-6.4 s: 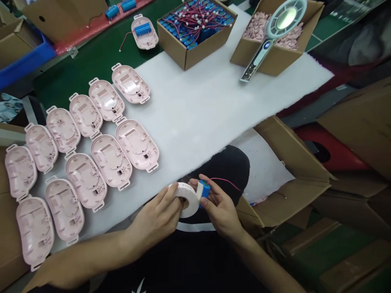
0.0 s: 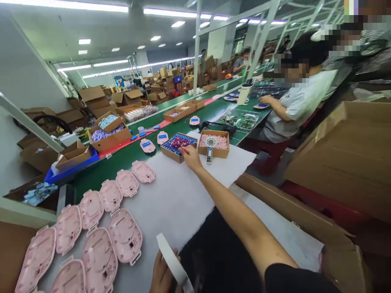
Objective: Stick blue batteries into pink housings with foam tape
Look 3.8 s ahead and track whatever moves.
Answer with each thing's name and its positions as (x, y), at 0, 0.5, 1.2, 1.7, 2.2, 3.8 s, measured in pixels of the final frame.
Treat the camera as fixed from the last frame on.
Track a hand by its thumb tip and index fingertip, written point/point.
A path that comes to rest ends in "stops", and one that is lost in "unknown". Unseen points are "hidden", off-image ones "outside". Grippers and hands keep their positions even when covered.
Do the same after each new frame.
white foam tape roll: (172, 260) (182, 254) (178, 247) (201, 264) (172, 230) hidden
blue battery with wire: hidden (190, 188) (187, 227) (197, 200) (147, 165) (132, 149)
pink plastic housing: (144, 171) (144, 171) (144, 171) (144, 171) (144, 171) (132, 151)
left hand: (173, 272)/(179, 257) (181, 267)/(190, 258) (173, 260)/(182, 251) (197, 278)/(205, 267) (173, 245)/(175, 227) unknown
right hand: (181, 148)/(180, 151) (184, 190)/(182, 181) (187, 238)/(178, 220) (195, 201)/(193, 189) (147, 169)/(142, 164) (134, 159)/(132, 156)

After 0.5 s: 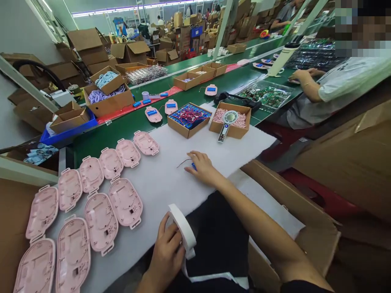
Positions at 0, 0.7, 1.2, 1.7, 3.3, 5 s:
white foam tape roll: (182, 228) (178, 220) (200, 237) (173, 205) hidden hidden
blue battery with wire: (195, 166) (192, 207) (205, 181) (150, 137) (132, 118) (144, 116)
pink plastic housing: (146, 142) (146, 142) (146, 142) (146, 142) (133, 120) (145, 119)
left hand: (180, 238)/(190, 233) (172, 231)/(182, 224) (194, 249)/(204, 241) (173, 218)/(176, 203) unknown
right hand: (188, 167)/(187, 158) (190, 216)/(182, 199) (205, 183)/(204, 169) (149, 142)/(144, 136) (135, 130)/(133, 126) (193, 113)/(197, 123)

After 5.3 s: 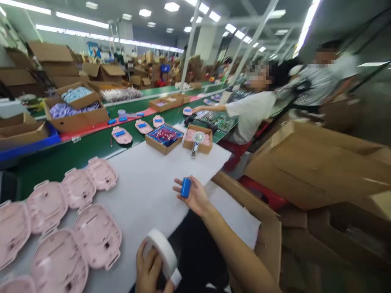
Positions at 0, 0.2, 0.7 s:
white foam tape roll: (161, 252) (166, 255) (174, 255)
blue battery with wire: (186, 188) (189, 218) (187, 239)
left hand: (162, 269)/(165, 255) (165, 270)/(171, 258) (170, 270)/(177, 256)
right hand: (189, 176)/(182, 181) (191, 209)/(182, 203) (182, 250)/(175, 227)

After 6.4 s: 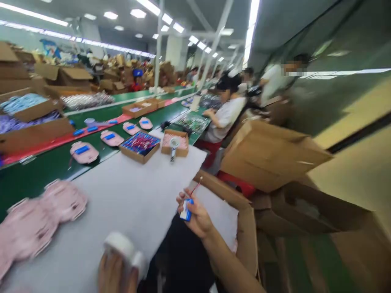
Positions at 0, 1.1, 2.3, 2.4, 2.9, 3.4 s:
white foam tape roll: hidden (110, 275) (161, 280) (161, 275) (106, 259) (104, 256)
blue battery with wire: (187, 209) outside (174, 257) (177, 250) (142, 160) (61, 192)
right hand: (189, 206)/(187, 191) outside (173, 272)/(165, 248) (175, 257)/(170, 239) (138, 171)/(137, 155) (66, 197)/(53, 194)

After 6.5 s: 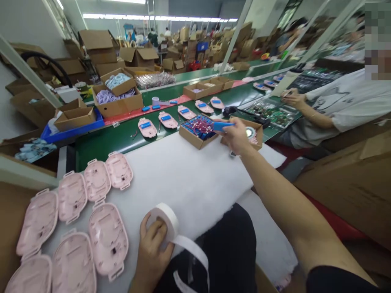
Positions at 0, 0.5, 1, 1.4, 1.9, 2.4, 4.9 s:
white foam tape roll: (163, 223) (187, 250) (193, 253) (197, 239) (197, 245) (196, 238) hidden
blue battery with wire: (222, 126) (218, 237) (211, 245) (215, 228) (213, 237) (221, 233) hidden
left hand: (166, 234)/(170, 227) (178, 259)/(192, 250) (187, 266)/(201, 257) (195, 253)/(205, 243) (193, 254)/(199, 245) (193, 248)/(199, 238) unknown
right hand: (218, 130)/(226, 128) (210, 251)/(203, 227) (212, 266)/(198, 232) (218, 243)/(207, 222) (212, 248)/(203, 232) (217, 234)/(213, 222) unknown

